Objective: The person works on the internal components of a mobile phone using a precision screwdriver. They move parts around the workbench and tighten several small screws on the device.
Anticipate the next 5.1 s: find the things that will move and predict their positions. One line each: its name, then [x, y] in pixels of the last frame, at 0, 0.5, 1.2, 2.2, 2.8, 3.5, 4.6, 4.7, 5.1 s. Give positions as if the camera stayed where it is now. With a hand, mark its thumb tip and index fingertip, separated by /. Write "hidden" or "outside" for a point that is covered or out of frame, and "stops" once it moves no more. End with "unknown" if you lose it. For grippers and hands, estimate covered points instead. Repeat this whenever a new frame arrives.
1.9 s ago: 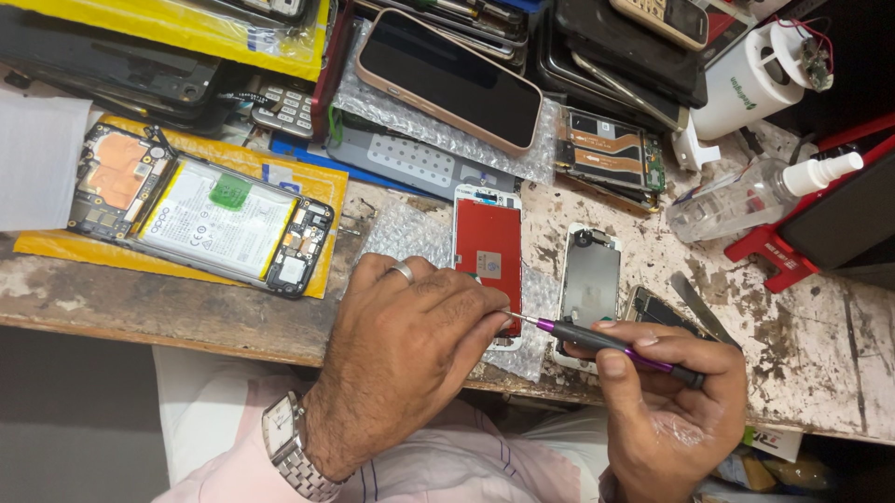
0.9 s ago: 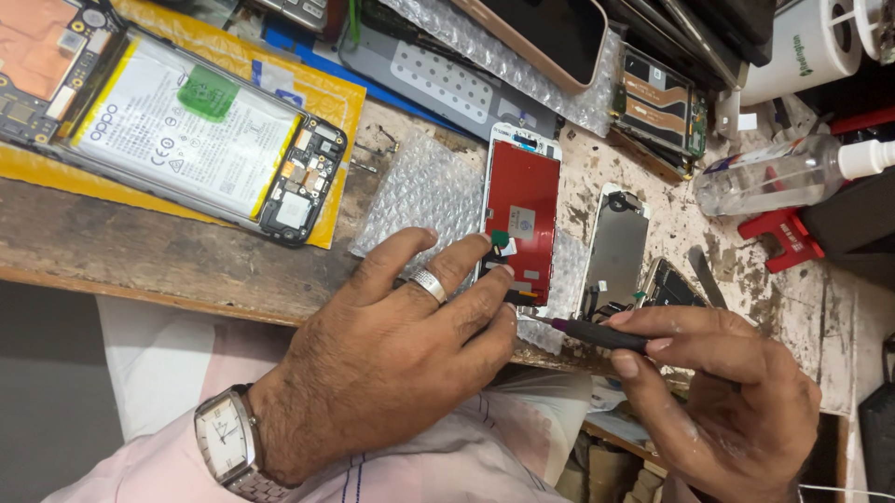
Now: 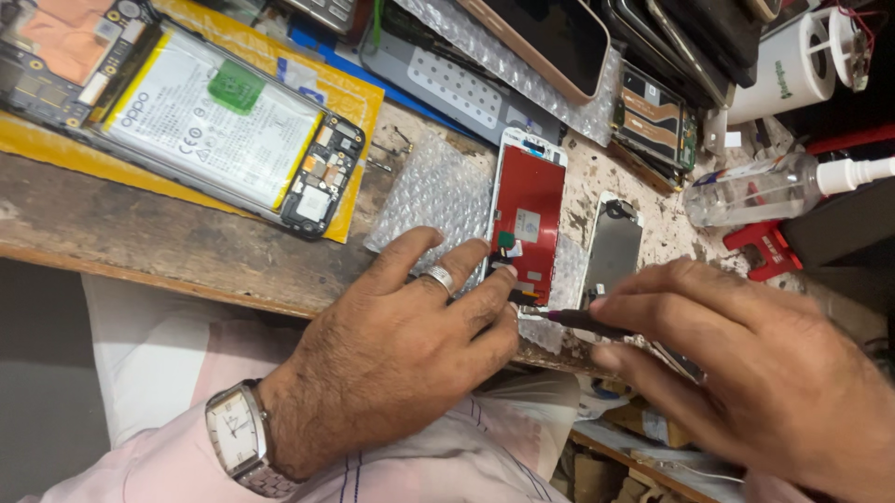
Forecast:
purple and black precision screwdriver: [604, 328] [576, 321] [578, 320] [801, 333] [738, 322] [713, 288] [568, 316] [578, 315] [651, 362]
red-backed phone screen: [527, 224] [528, 223] [528, 220] [507, 224] [479, 219] [478, 217] [439, 189] [395, 186] [377, 194]
left hand: [486, 346]/[495, 312] [485, 346]/[492, 314] [487, 347]/[494, 315] [483, 359]/[503, 318] [481, 355]/[491, 329] [541, 373]/[554, 304] [459, 292]/[511, 177] [422, 285]/[468, 164] [426, 297]/[446, 204]
right hand: [616, 370]/[617, 325] [615, 362]/[611, 316] [606, 365]/[605, 319] [795, 339]/[817, 342] [737, 332]/[750, 337] [685, 319]/[704, 289] [511, 352]/[549, 318] [525, 347]/[560, 313] [585, 369]/[629, 351]

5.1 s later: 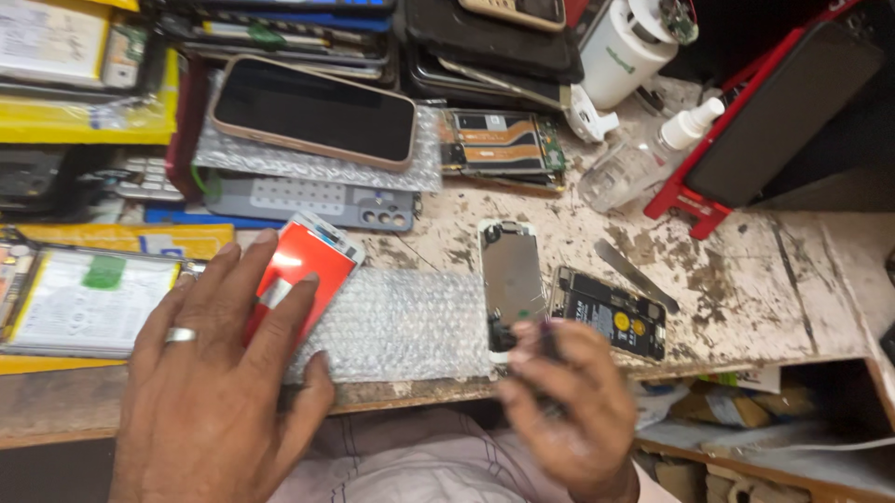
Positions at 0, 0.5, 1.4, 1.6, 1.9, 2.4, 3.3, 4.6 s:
purple and black precision screwdriver: [548, 356] [651, 344] [576, 353] [570, 372] [517, 405] [468, 391] [510, 392] [538, 261]
grey-backed phone screen with white frame: [513, 286] [530, 284] [529, 325] [525, 333] [477, 361] [452, 346] [462, 352] [449, 354]
left hand: [318, 363]/[302, 287] [535, 338]/[520, 307] [522, 392]/[514, 366] [462, 404]/[442, 336] [401, 378]/[400, 310] [397, 395]/[422, 338] [445, 409]/[431, 353] [424, 357]/[434, 310]
right hand: [499, 381]/[515, 353] [605, 365]/[623, 336] [531, 385]/[561, 353] [523, 392]/[554, 370] [489, 423]/[504, 414] [460, 423]/[454, 405] [508, 433]/[507, 412] [526, 267]/[557, 198]

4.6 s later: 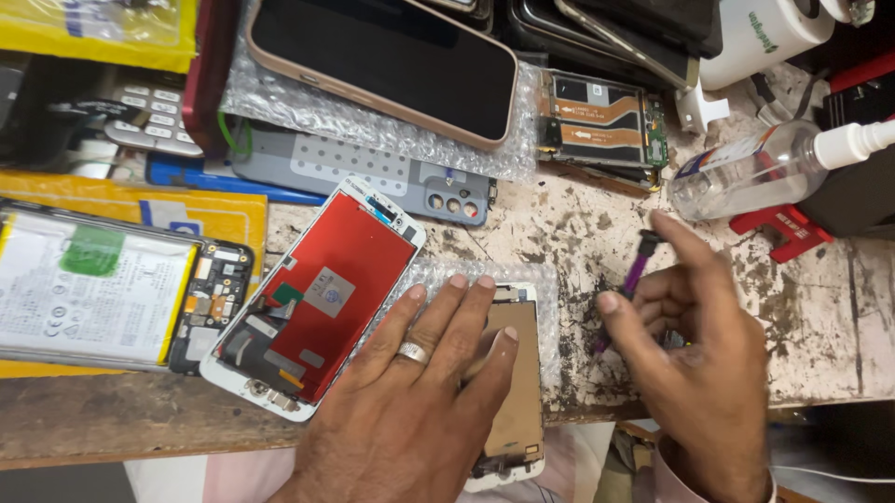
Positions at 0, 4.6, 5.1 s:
purple and black precision screwdriver: [626, 291] [509, 274] [509, 274]
right hand: [610, 296]/[662, 218] [557, 273]/[565, 268] [568, 285]/[573, 273]

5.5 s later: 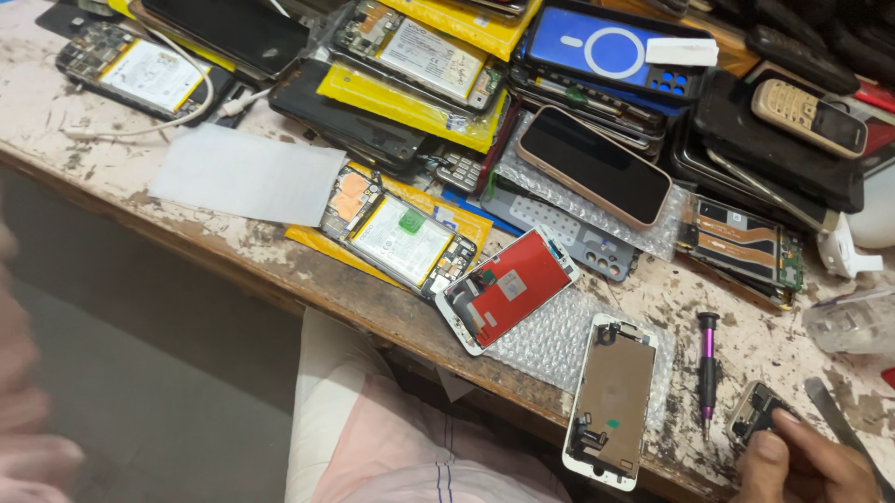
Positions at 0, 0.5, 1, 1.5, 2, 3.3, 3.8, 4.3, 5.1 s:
grey-backed phone screen with white frame: [611, 400] [611, 400] [642, 363] [664, 365] [654, 361] [638, 358] [636, 357] [636, 359] [666, 362]
silver precision screwdriver: hidden [750, 463] [822, 416] [763, 368] [759, 361] [730, 337] [738, 339] [750, 360] [733, 346]
right hand: [761, 428]/[780, 425] [815, 458]/[768, 426] [804, 407]/outside [745, 374]/[834, 368] [743, 364]/[830, 359] [729, 343]/[790, 323] [722, 337]/[794, 329] [757, 338]/[787, 348] [719, 349]/[727, 322]

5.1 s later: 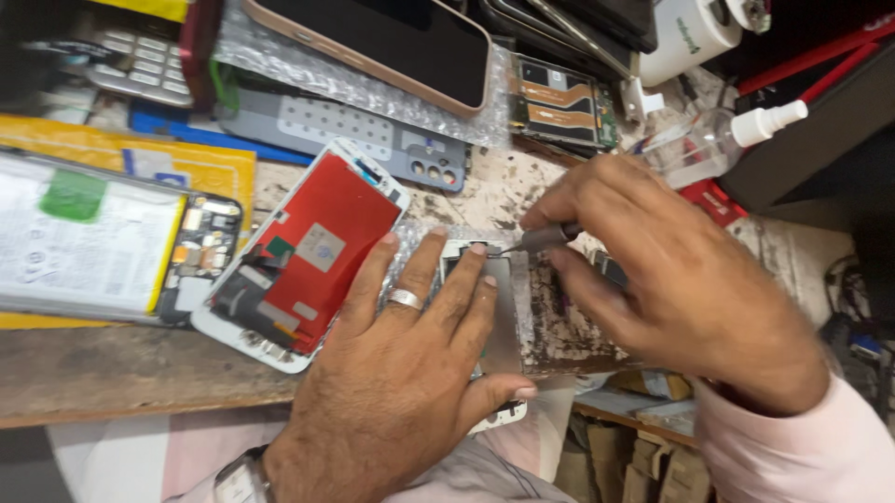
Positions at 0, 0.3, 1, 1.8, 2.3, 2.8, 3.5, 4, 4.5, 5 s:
grey-backed phone screen with white frame: [489, 333] [489, 333] [486, 351] [485, 344] [483, 341] [485, 342] [469, 347] [475, 346] [477, 354] [459, 376]
silver precision screwdriver: [550, 238] [554, 240] [626, 281] [563, 266] [547, 246] [547, 246] [594, 290] [539, 287] [588, 303] [675, 304]
left hand: [528, 391]/[479, 282] [530, 395]/[477, 286] [485, 330]/[495, 272] [493, 331]/[463, 265] [493, 328]/[460, 261] [494, 326]/[466, 259] [452, 300]/[468, 259] [452, 312]/[457, 266] [514, 313]/[512, 282] [512, 283]/[527, 268]
right hand: [536, 246]/[538, 207] [543, 266]/[538, 236] [624, 292]/[629, 269] [552, 276]/[560, 256] [542, 262]/[543, 224] [552, 272]/[546, 243] [603, 305]/[604, 284] [548, 295]/[553, 281] [591, 313]/[596, 297] [683, 311]/[693, 303]

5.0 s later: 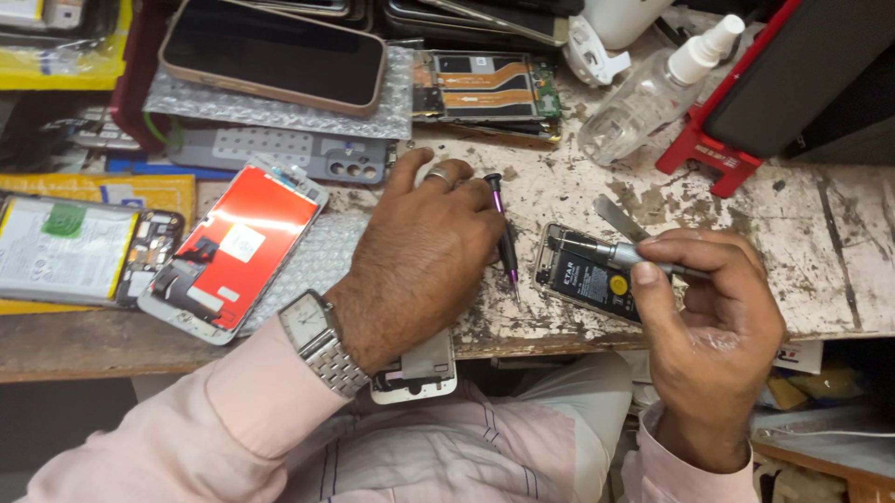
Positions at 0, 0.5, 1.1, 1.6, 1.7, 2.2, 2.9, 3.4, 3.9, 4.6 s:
grey-backed phone screen with white frame: [417, 342] [423, 302] [430, 308] [428, 308] [427, 307] [422, 310] [418, 306] [414, 308] [430, 311] [428, 309]
silver precision screwdriver: [632, 257] [637, 235] [485, 229] [478, 223] [448, 224] [444, 213] [457, 205] [531, 237] [482, 240] [484, 240]
left hand: [466, 253]/[481, 237] [422, 259]/[435, 228] [443, 332]/[411, 268] [441, 332]/[408, 268] [440, 333]/[406, 269] [434, 335]/[404, 269] [432, 330]/[405, 262] [438, 326]/[409, 258] [445, 332]/[408, 272] [437, 337]/[397, 275]
right hand: [642, 264]/[651, 254] [634, 242]/[649, 228] [500, 241]/[494, 225] [475, 238]/[482, 215] [461, 238]/[467, 210] [444, 228]/[447, 168] [445, 222]/[457, 186] [527, 250]/[534, 237] [488, 251]/[488, 235] [492, 249]/[493, 233]

